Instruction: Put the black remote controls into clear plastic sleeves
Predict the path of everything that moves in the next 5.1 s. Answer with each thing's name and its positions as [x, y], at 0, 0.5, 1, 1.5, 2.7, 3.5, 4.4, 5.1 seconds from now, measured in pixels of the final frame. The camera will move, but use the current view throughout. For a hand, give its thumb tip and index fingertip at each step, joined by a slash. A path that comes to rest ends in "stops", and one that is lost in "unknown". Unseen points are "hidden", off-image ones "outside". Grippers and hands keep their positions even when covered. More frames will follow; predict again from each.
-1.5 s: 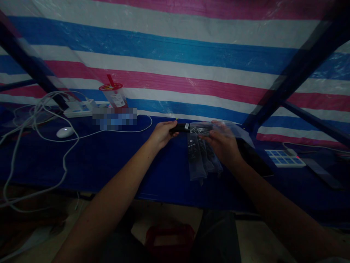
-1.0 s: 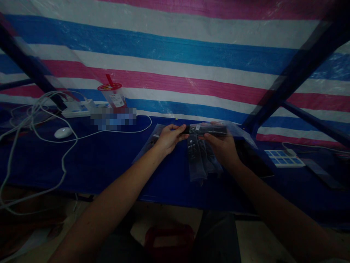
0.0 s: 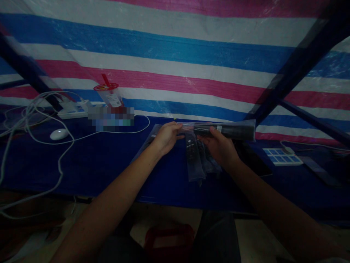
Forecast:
black remote control: [223, 131] [210, 132] [192, 133] [158, 139] [156, 142] stops
clear plastic sleeve: [217, 131] [204, 133] [192, 133] [157, 142] [154, 145] stops
black remote control: [192, 151] [192, 151] [192, 151] [192, 151] [181, 145] [207, 132] [208, 123] [193, 130]
clear plastic sleeve: [194, 156] [194, 156] [194, 156] [194, 156] [178, 149] [210, 130] [211, 119] [216, 115]
left hand: [184, 125]/[181, 128] [170, 117]/[166, 123] [190, 144]/[192, 125] [165, 139]/[164, 134] [185, 136]/[186, 132] [197, 148]/[194, 140] [200, 144]/[195, 138] [194, 140]/[191, 137]
right hand: [210, 128]/[210, 125] [213, 125]/[215, 127] [200, 135]/[199, 129] [202, 137]/[200, 136] [206, 132]/[206, 132] [226, 114]/[217, 122] [230, 96]/[215, 100] [221, 110]/[219, 114]

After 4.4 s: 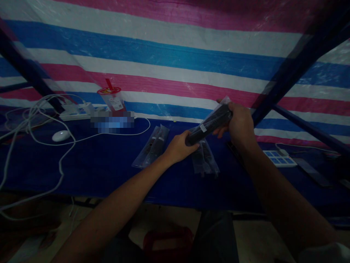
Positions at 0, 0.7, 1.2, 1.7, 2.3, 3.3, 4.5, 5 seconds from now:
black remote control: [207, 126] [193, 133] [190, 135] [188, 130] [195, 137] [200, 136] [201, 135] [204, 134]
clear plastic sleeve: [209, 123] [214, 120] [224, 130] [222, 132] [219, 134] [223, 134] [224, 134] [226, 134]
left hand: [199, 146]/[194, 140] [193, 142]/[190, 139] [191, 141]/[186, 131] [192, 136]/[182, 130] [199, 148]/[190, 136] [196, 138]/[188, 137] [194, 139]/[190, 132] [191, 131]/[188, 129]
right hand: [227, 102]/[213, 105] [219, 114]/[216, 118] [222, 124]/[215, 126] [219, 128]/[213, 128] [210, 131]/[203, 133] [209, 133]/[206, 130] [212, 131]/[209, 129] [214, 130]/[212, 130]

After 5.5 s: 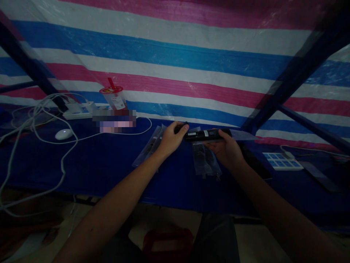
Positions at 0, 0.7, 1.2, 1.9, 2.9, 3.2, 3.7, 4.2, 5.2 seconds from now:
black battery cover: [181, 128] [189, 135] stops
left hand: [188, 126]/[186, 127] [194, 138]/[194, 131] [195, 140]/[196, 132] [195, 141]/[196, 132] [195, 141]/[196, 132] [195, 140]/[196, 132] [194, 140]/[196, 131] [195, 142]/[196, 133] [189, 135]/[188, 134]

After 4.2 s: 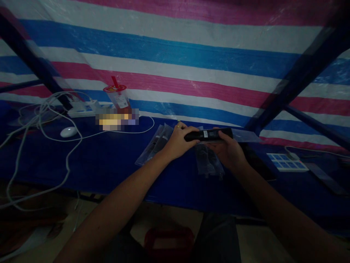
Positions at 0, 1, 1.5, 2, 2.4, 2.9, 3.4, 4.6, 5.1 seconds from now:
black remote control: [207, 135] [207, 134] [206, 134] [196, 133] [196, 140] [173, 136] [178, 139] [176, 139] [175, 140]
clear plastic sleeve: [233, 135] [235, 135] [234, 135] [230, 136] [229, 134] [230, 134] [225, 135] [228, 139] [227, 139]
black battery cover: [192, 136] [194, 135] [194, 135] [185, 133] hidden hidden hidden hidden hidden
left hand: [198, 141]/[200, 132] [192, 134]/[191, 133] [195, 133]/[193, 133] [189, 131]/[186, 129] [198, 148]/[195, 139] [173, 141]/[173, 137] [181, 145]/[180, 140] [177, 143]/[176, 138] [177, 146]/[176, 140]
right hand: [218, 132]/[216, 129] [219, 131]/[217, 128] [217, 132]/[214, 129] [223, 128]/[217, 131] [218, 130]/[215, 133] [225, 129]/[221, 127] [220, 132]/[217, 128] [215, 140]/[217, 133] [213, 141]/[218, 134]

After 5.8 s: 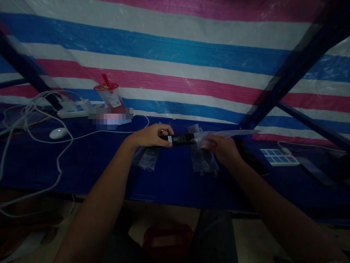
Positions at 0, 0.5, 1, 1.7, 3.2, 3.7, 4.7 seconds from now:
black remote control: [171, 140] [175, 142] [174, 139] [178, 138] [188, 127] [189, 128] [207, 124]
clear plastic sleeve: [223, 135] [223, 135] [223, 132] [225, 132] [214, 130] [212, 133] [196, 123]
left hand: [172, 146]/[172, 138] [176, 148]/[176, 141] [176, 145]/[177, 138] [179, 144]/[179, 138] [181, 125]/[177, 126] [181, 127]/[176, 129] [173, 119]/[169, 124]
right hand: [207, 136]/[213, 136] [207, 134]/[215, 135] [209, 134]/[215, 133] [205, 134]/[214, 134] [187, 132]/[189, 123] [189, 132]/[194, 123] [209, 119]/[208, 121]

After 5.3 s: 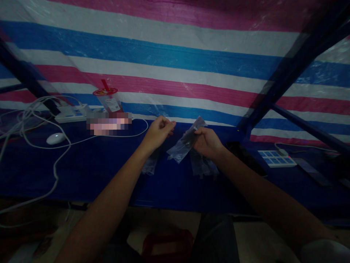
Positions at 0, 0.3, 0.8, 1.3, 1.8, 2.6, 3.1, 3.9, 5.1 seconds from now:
black remote control: [189, 137] [174, 146] [163, 148] [163, 148] [161, 145] stops
clear plastic sleeve: [186, 140] [173, 152] [161, 153] [162, 153] [160, 149] stops
black remote control: [197, 159] [197, 159] [197, 159] [197, 159] [197, 149] [215, 129] [208, 121] [199, 129] [199, 134]
clear plastic sleeve: [197, 162] [197, 162] [197, 162] [197, 162] [198, 153] [218, 126] [215, 112] [222, 109] [225, 130]
left hand: [176, 123]/[171, 126] [181, 141]/[175, 126] [171, 144]/[172, 133] [179, 140]/[177, 137] [199, 149]/[194, 137] [209, 152]/[204, 137] [203, 144]/[198, 142] [199, 138]/[193, 137] [198, 142]/[189, 133]
right hand: [195, 132]/[192, 132] [181, 138]/[176, 136] [202, 137]/[199, 131] [202, 144]/[197, 142] [204, 143]/[200, 136] [227, 107]/[222, 113] [222, 86]/[216, 97] [247, 80]/[232, 86] [225, 124]/[210, 126]

